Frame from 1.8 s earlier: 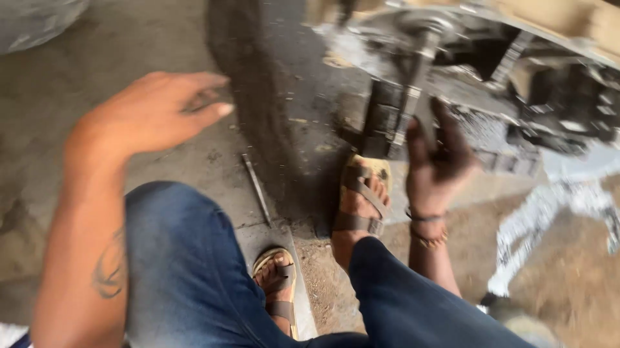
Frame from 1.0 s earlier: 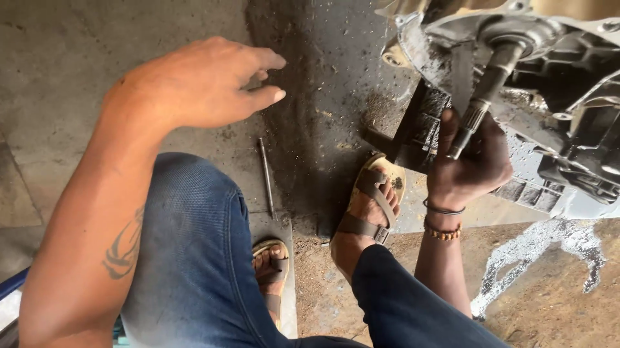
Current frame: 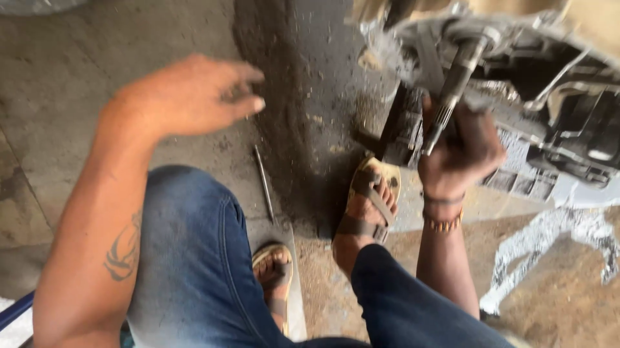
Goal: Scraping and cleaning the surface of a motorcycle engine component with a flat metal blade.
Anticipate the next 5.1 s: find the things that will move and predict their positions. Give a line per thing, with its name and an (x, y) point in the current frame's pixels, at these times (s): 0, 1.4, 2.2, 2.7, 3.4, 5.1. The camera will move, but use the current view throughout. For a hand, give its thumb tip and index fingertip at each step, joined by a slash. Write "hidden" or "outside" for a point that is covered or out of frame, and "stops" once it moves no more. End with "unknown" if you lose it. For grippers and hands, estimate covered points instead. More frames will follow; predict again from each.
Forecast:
flat metal blade: (429, 62) (448, 132) (439, 162) (457, 152) (501, 163) hidden
left hand: (259, 103)/(258, 69) (254, 83)/(255, 58) (369, 98)/(370, 25) (360, 105)/(361, 66) (368, 123)/(392, 22) (363, 99)/(359, 75)
right hand: (433, 99)/(442, 117) (444, 151)/(452, 152) (433, 174)/(448, 173) (454, 176)/(470, 175) (487, 201)/(499, 195) unknown

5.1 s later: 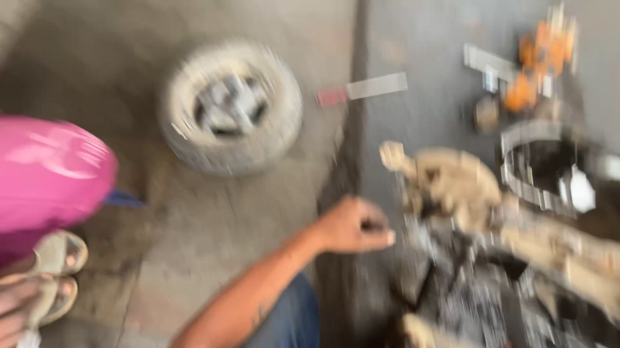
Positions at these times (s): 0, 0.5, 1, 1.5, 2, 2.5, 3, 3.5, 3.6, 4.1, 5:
flat metal blade: hidden hidden (483, 315) (473, 292) (454, 282) (449, 274) (427, 251) (420, 242) (417, 239) (415, 234) (412, 223)
left hand: (389, 240)/(384, 226) (371, 248)/(367, 241) (372, 237)/(377, 227) (353, 222)/(357, 206) (347, 215)/(351, 194) (341, 220)/(344, 203) (340, 222)/(341, 207) (339, 225)/(342, 208) (336, 226)/(338, 209) (335, 228)/(338, 212) (340, 247)/(342, 230)

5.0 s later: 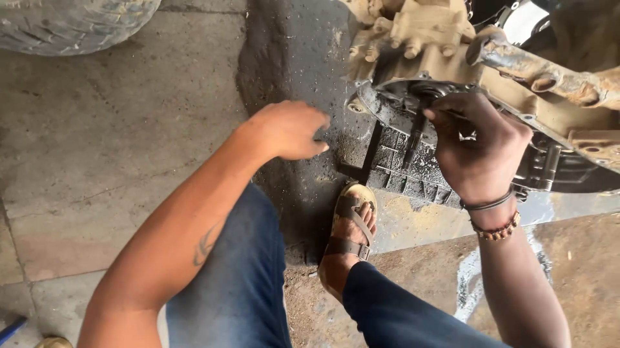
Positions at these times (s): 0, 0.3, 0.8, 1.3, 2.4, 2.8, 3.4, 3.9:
flat metal blade: (418, 110) (402, 111) (373, 106) (373, 104) (437, 169) (388, 133) (372, 133) (392, 140)
left hand: (323, 148)/(322, 128) (315, 142)/(314, 129) (313, 145)/(313, 140) (301, 142)/(302, 147) (318, 149)/(309, 138) (316, 151)/(302, 142) (302, 146)/(293, 139) (290, 141)/(281, 135)
right hand: (433, 107)/(440, 107) (427, 117)/(436, 118) (399, 115)/(402, 108) (393, 110)/(395, 111) (450, 188)/(455, 186) (405, 144)/(410, 141) (397, 158)/(404, 153) (425, 169)/(421, 169)

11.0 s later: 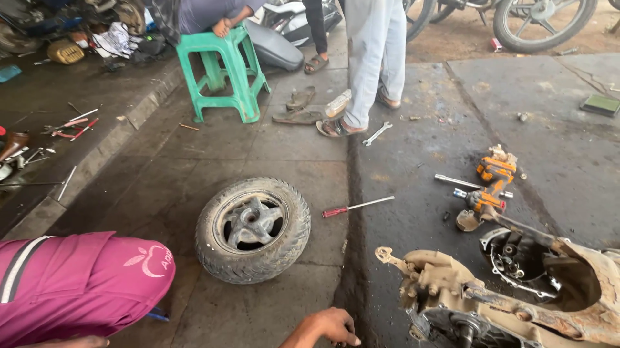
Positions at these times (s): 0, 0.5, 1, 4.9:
left hand: (356, 342)/(349, 339) (358, 345)/(349, 343) (350, 343)/(343, 336) outside

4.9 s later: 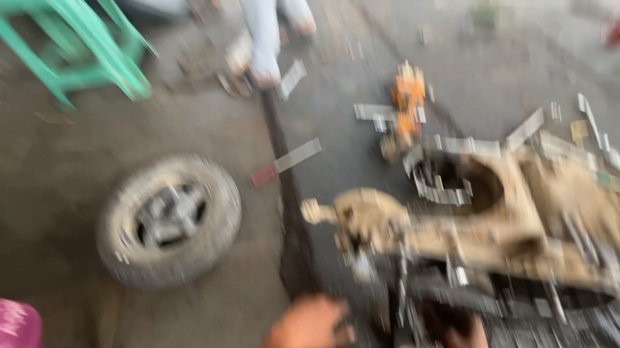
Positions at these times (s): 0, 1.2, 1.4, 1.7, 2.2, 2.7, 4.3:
flat metal blade: hidden (400, 279) (409, 285) (392, 282) (479, 305) (371, 252) hidden
left hand: (346, 342)/(339, 325) (338, 322)/(331, 301) (337, 322)/(330, 298) (336, 325)/(330, 283) (335, 326)/(328, 295) (330, 331)/(320, 301) (349, 347)/(335, 331)

